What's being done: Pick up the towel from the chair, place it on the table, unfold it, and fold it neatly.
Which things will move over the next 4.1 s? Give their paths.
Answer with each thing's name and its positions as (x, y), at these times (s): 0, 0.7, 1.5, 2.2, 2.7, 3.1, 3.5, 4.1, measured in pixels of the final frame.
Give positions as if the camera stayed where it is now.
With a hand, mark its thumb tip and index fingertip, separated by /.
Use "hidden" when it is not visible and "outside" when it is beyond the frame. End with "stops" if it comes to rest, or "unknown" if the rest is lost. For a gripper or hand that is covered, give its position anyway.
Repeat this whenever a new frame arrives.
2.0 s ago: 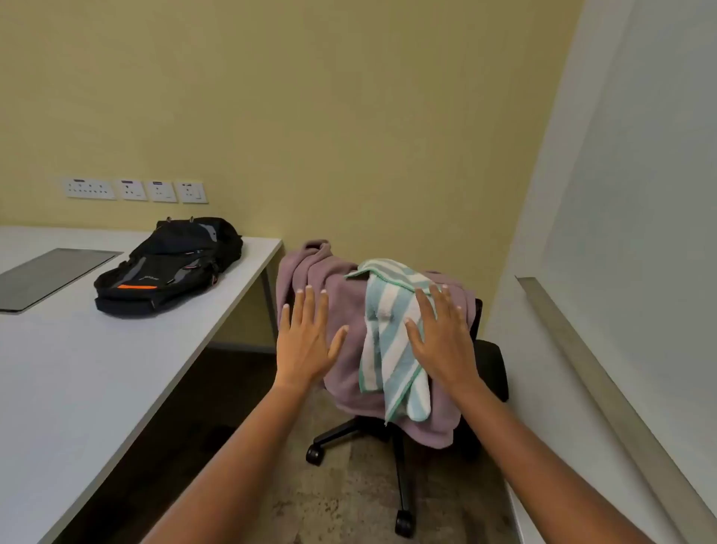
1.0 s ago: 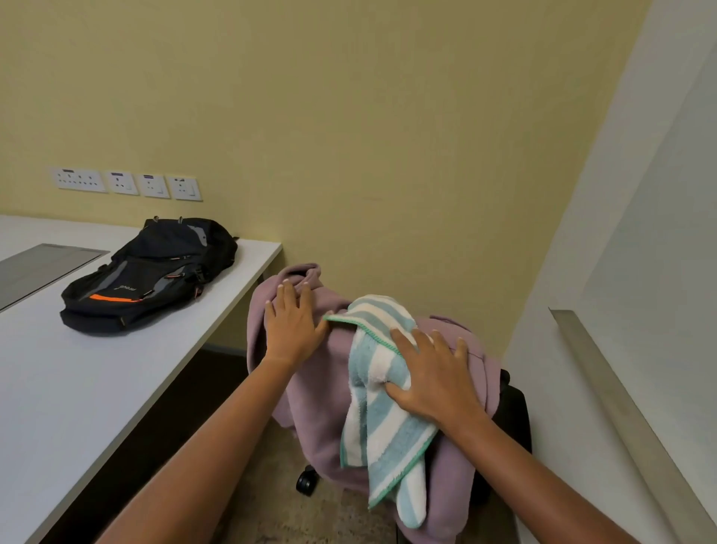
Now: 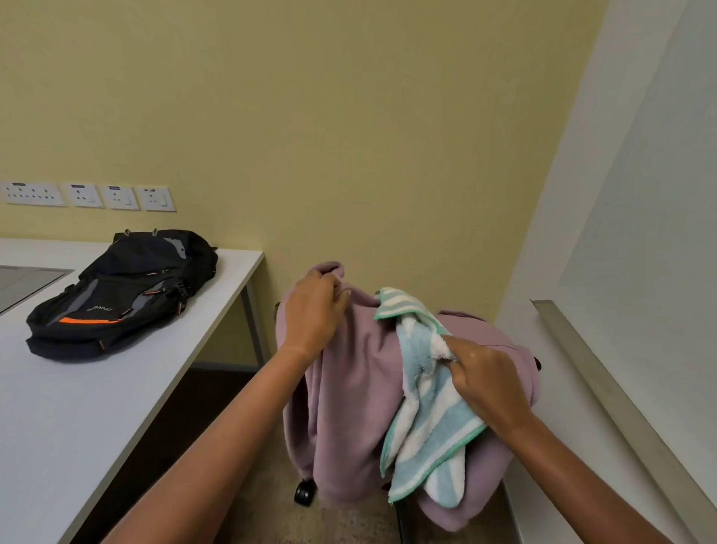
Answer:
green and white striped towel: (428, 395) (404, 377) (419, 382) (385, 377) (329, 366) (252, 322) (131, 334) outside
mauve sweatshirt: (358, 393) (364, 418) (375, 431) (450, 395) (375, 401) (299, 378) (175, 376) outside
left hand: (343, 282)/(336, 292) (379, 337)/(359, 344) (404, 341)/(353, 309) (364, 294)/(336, 274) (328, 313)/(322, 304) (257, 315)/(219, 279) (110, 307)/(90, 280) outside
right hand: (455, 364)/(439, 350) (394, 396)/(402, 346) (453, 339)/(470, 351) (366, 373)/(417, 228) (333, 339)/(314, 299) (246, 285)/(256, 256) (112, 296)/(121, 261) outside

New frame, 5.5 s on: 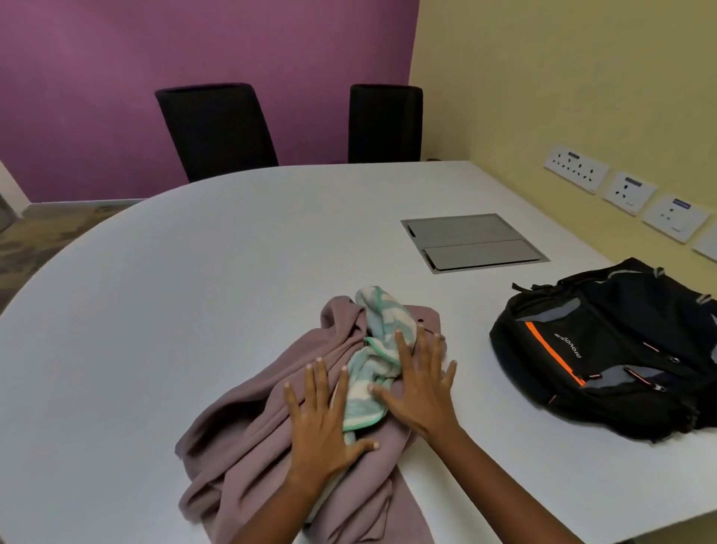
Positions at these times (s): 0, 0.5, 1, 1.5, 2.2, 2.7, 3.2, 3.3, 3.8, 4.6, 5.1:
green and white striped towel: (372, 365) (369, 370) (350, 331) (336, 293) (334, 293) (330, 267) (327, 255) (327, 255) (322, 247) (342, 318) (351, 340)
mauve sweatshirt: (294, 426) (285, 409) (303, 339) (316, 303) (316, 302) (323, 271) (323, 256) stops
left hand: (383, 430)/(343, 367) (367, 460)/(334, 380) (331, 381)/(325, 322) (314, 328)/(312, 289) (321, 375)/(307, 308) (307, 332)/(299, 286) (309, 309)/(298, 274) (311, 302)/(299, 275) (287, 261)/(283, 252) (295, 357)/(303, 369) (290, 362)/(288, 364)
right hand: (365, 384)/(397, 326) (370, 445)/(370, 371) unknown

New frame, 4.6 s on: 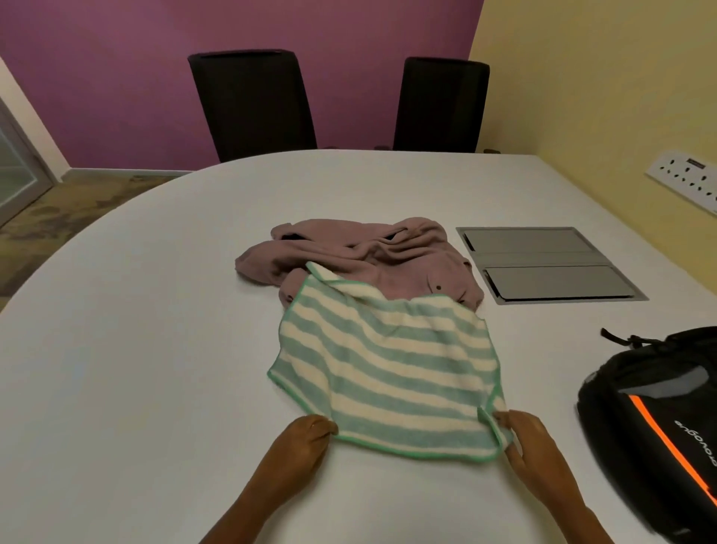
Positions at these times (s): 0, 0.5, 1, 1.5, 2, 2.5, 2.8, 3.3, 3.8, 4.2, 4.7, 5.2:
green and white striped towel: (389, 368) (400, 405) (399, 422) (398, 440) (394, 457) (393, 465) (390, 469) (390, 462) (380, 436) (379, 434) (383, 441) (387, 447)
mauve sweatshirt: (367, 260) (367, 260) (367, 260) (367, 260) (367, 260) (367, 260) (367, 260) (367, 260) (364, 275) stops
left hand: (328, 427)/(335, 433) (321, 432)/(317, 424) (311, 471)/(289, 470) (320, 469)/(307, 453) (330, 504)/(309, 483) (336, 469)/(306, 413) (319, 450)/(299, 462) (333, 366)/(316, 355) (308, 330)/(290, 319) (305, 330)/(289, 312) (316, 423)/(289, 393) (301, 486)/(275, 441)
right hand: (506, 440)/(495, 424) (498, 460)/(492, 442) (546, 498)/(538, 483) (465, 458)/(468, 430) (445, 495)/(448, 470) (413, 462)/(407, 406) (419, 469)/(414, 415) (396, 417)/(404, 383) (390, 398)/(399, 389) (391, 394)/(401, 386) (431, 427)/(439, 413) (501, 479)/(500, 460)

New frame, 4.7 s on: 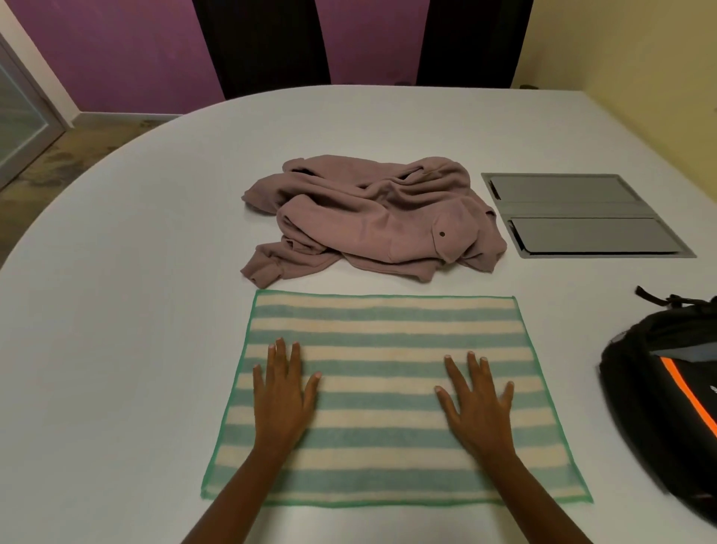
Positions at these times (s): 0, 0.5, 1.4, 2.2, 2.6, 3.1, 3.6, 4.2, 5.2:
green and white striped towel: (389, 390) (392, 396) (395, 399) (387, 351) (384, 335) (383, 334) (385, 334) (382, 334) (384, 340)
left hand: (318, 370)/(293, 340) (302, 429)/(279, 386) (246, 437)/(254, 427) (237, 324)/(234, 329) (243, 293)/(242, 303) (255, 286)/(251, 296) (321, 313)/(309, 308) (243, 352)/(224, 343) (234, 363)/(226, 360)
right hand: (439, 380)/(448, 366) (509, 434)/(510, 415) (558, 464)/(545, 451) (544, 332)/(535, 337) (534, 301)/(529, 311) (523, 309)/(522, 318) (454, 325)/(458, 317) (514, 347)/(525, 339) (539, 361)/(541, 366)

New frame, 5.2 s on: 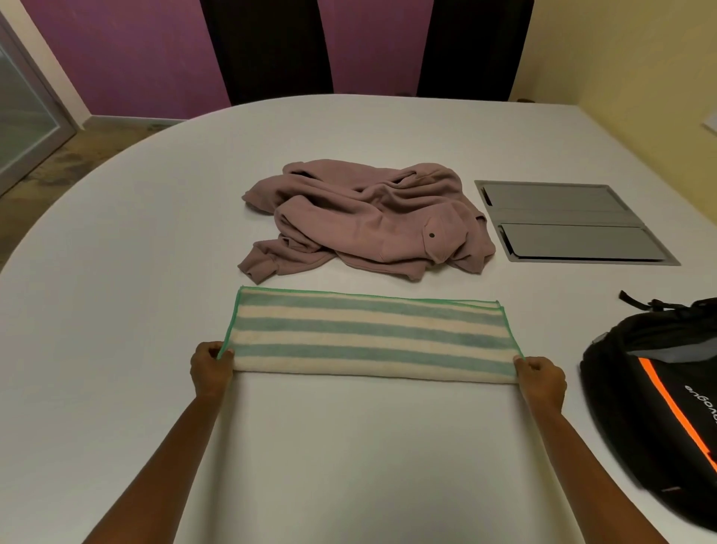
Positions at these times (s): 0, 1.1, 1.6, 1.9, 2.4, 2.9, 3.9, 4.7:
green and white striped towel: (372, 334) (357, 335) (327, 320) (303, 308) (295, 326) (296, 325) (294, 338) (292, 327)
left hand: (228, 352)/(220, 350) (293, 344)/(293, 346) (292, 284)/(316, 299) (273, 293)/(280, 279) (240, 317)/(247, 310) (251, 311)/(228, 286) (227, 304)/(233, 309) (240, 277)/(233, 277)
right hand: (521, 358)/(523, 364) (464, 315)/(465, 312) (287, 321)/(294, 302) (290, 377)/(288, 320) (365, 347)/(362, 315) (343, 336)/(362, 317) (295, 329)/(317, 321) (347, 300)/(346, 300)

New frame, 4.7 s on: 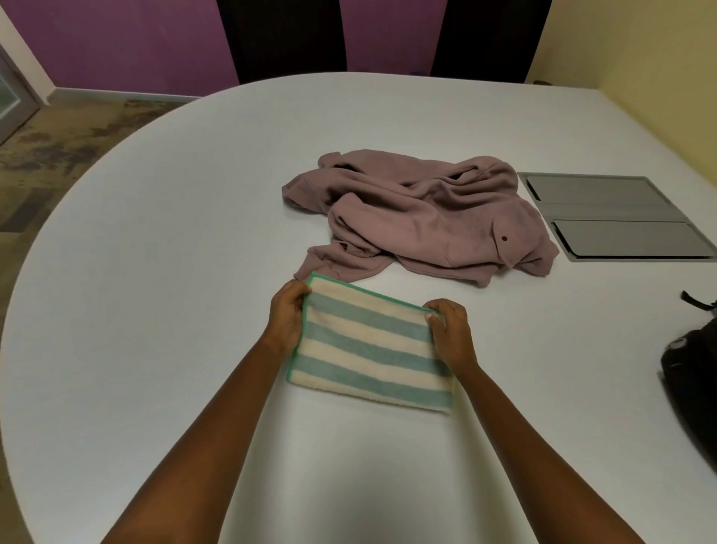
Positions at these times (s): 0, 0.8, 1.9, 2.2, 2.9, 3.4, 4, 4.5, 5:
green and white striped towel: (372, 345) (367, 350) (375, 351) (379, 350) (381, 347) (341, 332) (338, 338) (338, 345) (292, 333)
left hand: (309, 291)/(306, 293) (289, 302)/(291, 311) (309, 306)/(296, 294) (312, 309)/(295, 298) (348, 333)/(337, 318) (302, 299)/(336, 313) (319, 312)/(306, 304) (306, 320)/(300, 334) (248, 318)/(267, 326)
right hand: (432, 315)/(422, 312) (423, 308)/(422, 306) (433, 348)/(442, 355) (447, 343)/(449, 350) (424, 325)/(435, 317) (304, 335)/(323, 302) (334, 344)/(344, 351) (351, 345)/(373, 335) (302, 339)/(310, 319)

